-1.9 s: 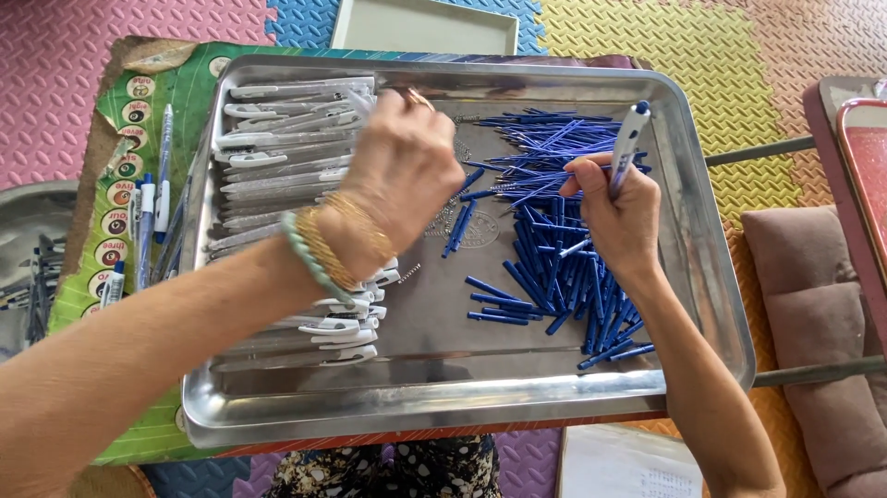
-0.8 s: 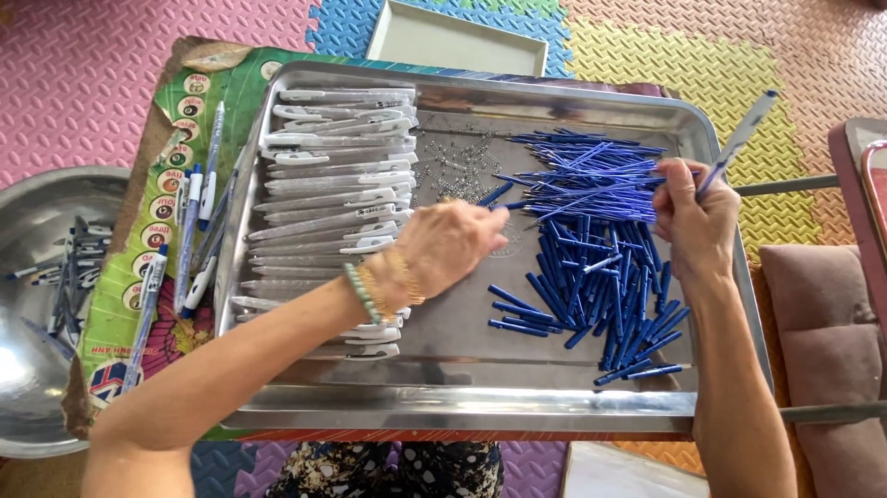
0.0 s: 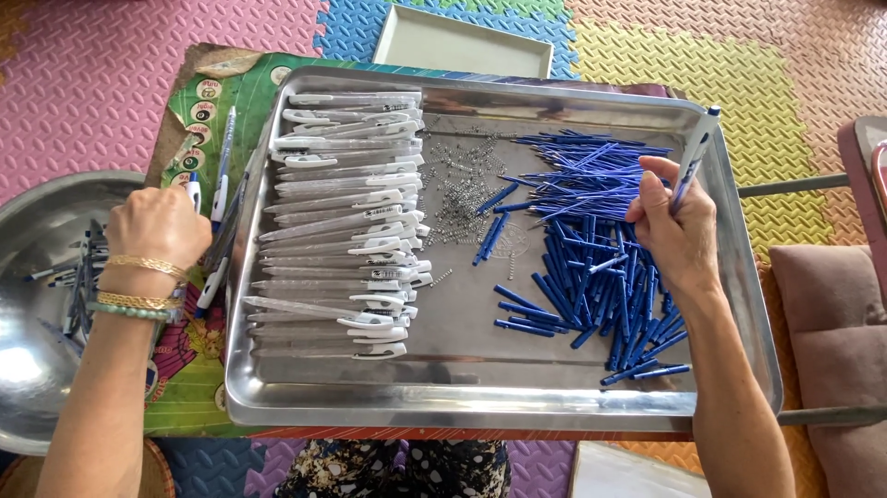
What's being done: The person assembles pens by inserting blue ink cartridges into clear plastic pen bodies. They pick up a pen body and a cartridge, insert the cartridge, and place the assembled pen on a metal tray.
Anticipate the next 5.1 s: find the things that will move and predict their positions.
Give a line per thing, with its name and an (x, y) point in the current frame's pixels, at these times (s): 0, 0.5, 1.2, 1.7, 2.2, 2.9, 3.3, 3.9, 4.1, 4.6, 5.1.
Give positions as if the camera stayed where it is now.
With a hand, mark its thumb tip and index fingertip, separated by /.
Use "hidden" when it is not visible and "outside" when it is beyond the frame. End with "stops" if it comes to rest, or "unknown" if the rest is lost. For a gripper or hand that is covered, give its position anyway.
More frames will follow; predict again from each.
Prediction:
clear pen with white clip and blue button: (692, 163) (717, 196) (613, 257) (604, 251) (640, 265) (733, 137) (672, 208) (683, 117) (678, 117) (674, 117) (704, 113)
clear pen with white clip and blue button: (177, 228) (301, 209) (473, 268) (475, 270) (474, 278) (480, 305) (470, 303) (437, 195) (450, 157) (376, 82) (330, 142)
thin blue ink cartridge: hidden hidden hidden hidden hidden (578, 222) (551, 220) hidden hidden hidden hidden
left hand: (183, 216)/(180, 228) (298, 194)/(314, 155) (479, 256)/(500, 226) (488, 266)/(497, 232) (488, 271)/(502, 241) (493, 303)/(517, 271) (486, 301)/(512, 270) (442, 197)/(461, 195) (466, 195)/(469, 194) (377, 85)/(352, 23) (307, 149)/(301, 135)
right hand: (647, 175)/(639, 163) (668, 188)/(617, 217) (505, 246)/(517, 236) (500, 249)/(510, 244) (538, 230)/(530, 238) (673, 154)/(646, 180) (650, 225)/(640, 223) (644, 148)/(626, 161) (638, 151)/(620, 162) (631, 153)/(618, 165) (660, 145)/(650, 156)

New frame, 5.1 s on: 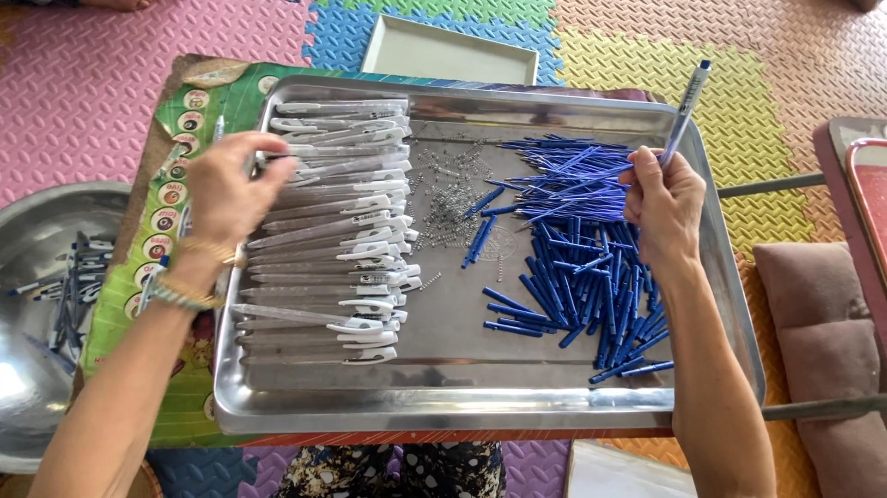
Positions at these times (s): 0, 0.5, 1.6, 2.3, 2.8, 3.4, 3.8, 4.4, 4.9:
clear pen with white clip and blue button: (682, 119) (688, 125) (664, 160) (577, 245) (572, 254) (498, 362) (566, 205) (737, 150) (635, 191)
clear pen with white clip and blue button: (139, 340) (139, 340) (89, 366) (424, 277) (438, 276) (428, 281) (439, 294) (433, 321) (443, 322)
blue pen plunger: hidden hidden hidden (436, 199) (460, 202) (457, 205) (490, 228) (643, 188) hidden
left hand: (290, 162)/(283, 148) (201, 267)/(183, 232) (133, 344)/(133, 316) (441, 281)/(448, 254) (459, 284)/(463, 251) (458, 282)/(455, 256) (465, 301)/(475, 280) (458, 325)/(478, 298) (464, 321)/(482, 295)
right hand: (641, 151)/(631, 161) (661, 149)/(698, 136) (648, 154)/(609, 175) (476, 261)/(489, 248) (468, 261)/(477, 247) (462, 290)/(459, 296) (509, 216)/(490, 200) (697, 158)/(670, 179) (595, 213)/(571, 206)

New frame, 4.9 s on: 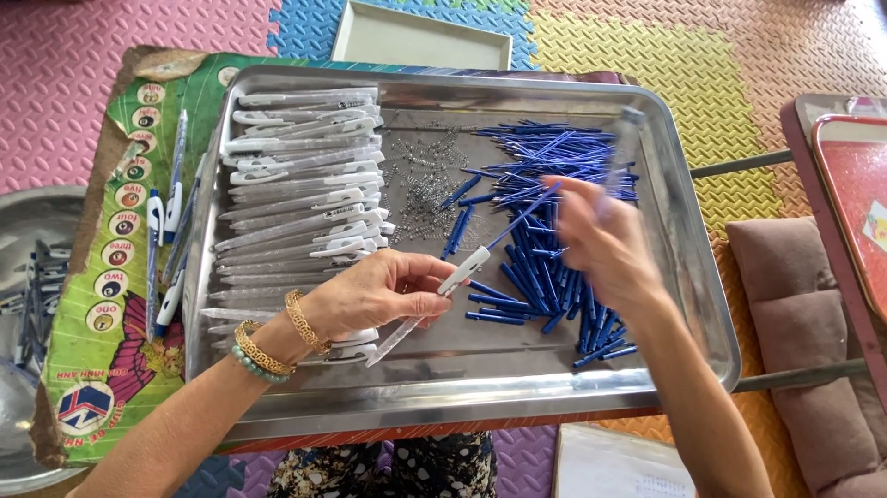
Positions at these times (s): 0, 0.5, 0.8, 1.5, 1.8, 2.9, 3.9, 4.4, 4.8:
clear pen with white clip and blue button: (615, 169) (662, 116) (653, 114) (677, 104) (650, 115) (622, 128) (628, 123) (522, 161) (550, 140)
clear pen with white clip and blue button: (427, 307) (395, 166) (404, 138) (318, 161) hidden hidden hidden hidden hidden
clear pen with white clip and blue button: (177, 174) (177, 174) (177, 174) (177, 174) hidden hidden (178, 161) (324, 190) (464, 263)
left hand: (449, 306)/(467, 280) (403, 176)/(409, 174) (424, 172)/(427, 161) (326, 168)/(336, 155) (249, 154)/(254, 118) (263, 100)/(265, 92) (184, 172)/(182, 175) (370, 194)/(368, 183) (451, 259)/(473, 232)
right hand: (576, 192)/(553, 186) (618, 131)/(592, 149) (604, 133)/(582, 149) (627, 126)/(619, 143) (626, 132)/(629, 131) (597, 143)/(593, 156) (592, 144)/(572, 161) (500, 176)/(467, 175) (512, 176)/(496, 183)

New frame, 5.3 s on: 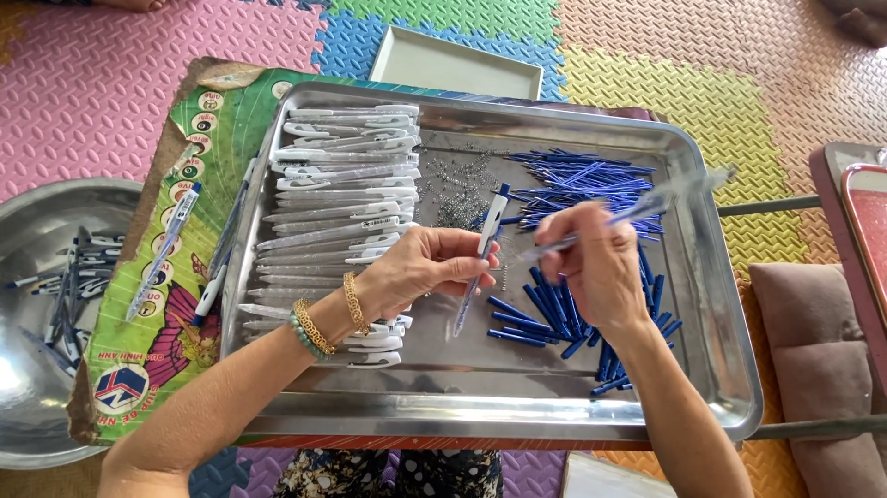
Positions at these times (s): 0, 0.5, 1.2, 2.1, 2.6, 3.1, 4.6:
clear pen with white clip and blue button: (631, 214) (602, 242) (521, 328) (742, 150) (606, 188) (611, 179) (657, 186)
clear pen with white clip and blue button: (481, 259) (480, 261) (467, 267) (460, 296) (461, 219) (434, 141) (344, 159)
blue pen plunger: (504, 190) (497, 192) (493, 195) (659, 188) hidden hidden hidden
left hand: (485, 270)/(496, 246) (485, 268)/(494, 239) (481, 265)/(487, 240) (474, 298)/(496, 273) (474, 219)/(487, 218) (452, 157)/(440, 164) (305, 182)/(296, 150)
right hand: (595, 203)/(552, 232) (497, 243)/(509, 239) (484, 271)/(482, 271) (692, 159)/(660, 185) (568, 203)/(541, 211) (558, 211)/(547, 209) (642, 193)/(641, 170)

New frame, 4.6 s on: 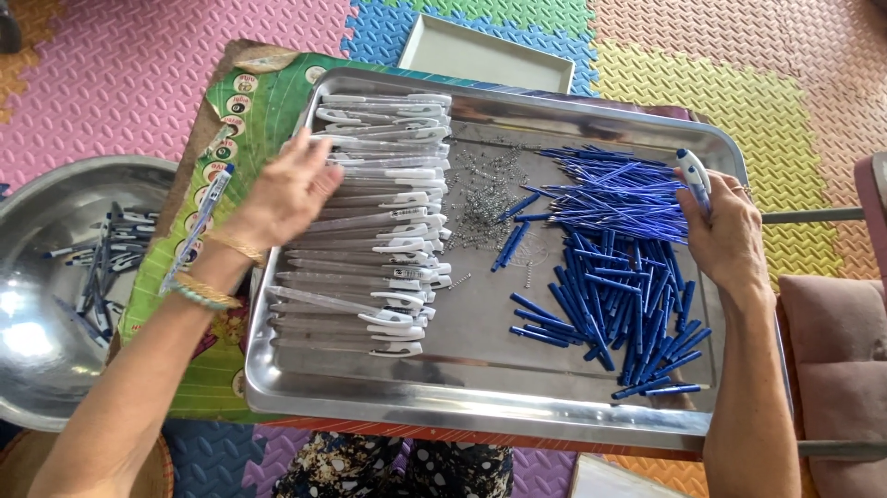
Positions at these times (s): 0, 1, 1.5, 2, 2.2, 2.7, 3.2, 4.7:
clear pen with white clip and blue button: (697, 187) (743, 194) (659, 282) (651, 289) (650, 289) (571, 341) (636, 226) (683, 194)
clear pen with white clip and blue button: hidden (243, 153) (491, 244) (513, 263) (511, 262) (501, 267) (508, 301) (460, 162)
left hand: (339, 165)/(329, 133) (253, 194)/(256, 163) (500, 248)/(510, 230) (524, 277)/(529, 240) (526, 280)/(528, 242) (520, 270)/(515, 245) (533, 306)/(538, 280) (474, 200)/(482, 196)
right hand: (680, 193)/(681, 169) (690, 184)/(655, 192) (548, 264)/(552, 248) (539, 259)/(552, 253) (538, 260)/(550, 254) (524, 266)/(528, 274) (565, 224)/(542, 232) (636, 199)/(615, 201)

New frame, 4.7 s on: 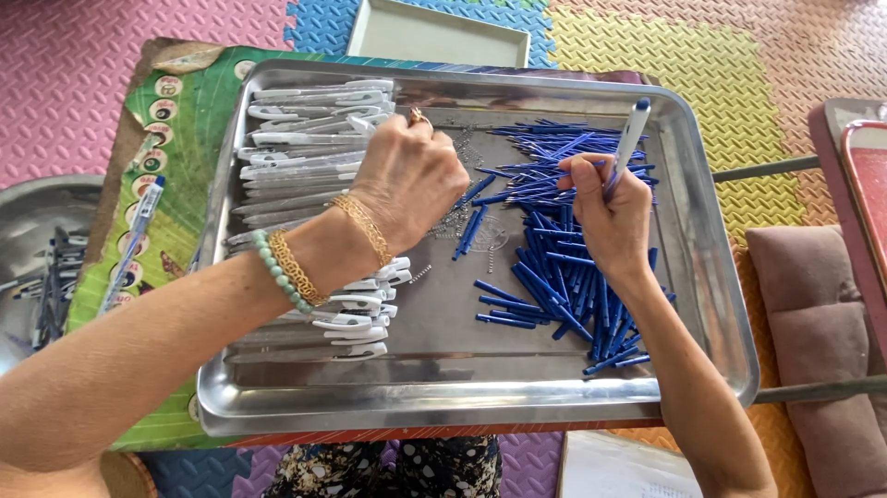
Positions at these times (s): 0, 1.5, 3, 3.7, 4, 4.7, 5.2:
clear pen with white clip and blue button: (625, 152) (666, 126) (581, 196) (594, 226) (586, 225) (590, 225) (726, 110)
clear pen with white clip and blue button: hidden (173, 291) (448, 282) (456, 259) (455, 260) (445, 284) (444, 314)
blue pen plunger: hidden hidden hidden (475, 182) (473, 183) (492, 203) (614, 190)
left hand: (419, 180)/(427, 175) (193, 241)/(193, 211) (463, 281)/(483, 250) (469, 265)/(480, 223) (468, 263)/(479, 225) (463, 281)/(481, 250) (462, 314)/(490, 276)
right hand: (579, 162)/(560, 166) (646, 138)/(650, 149) (533, 206)/(508, 207) (478, 238)/(492, 231) (474, 238)/(484, 234) (523, 223)/(502, 221) (680, 145)/(622, 186)

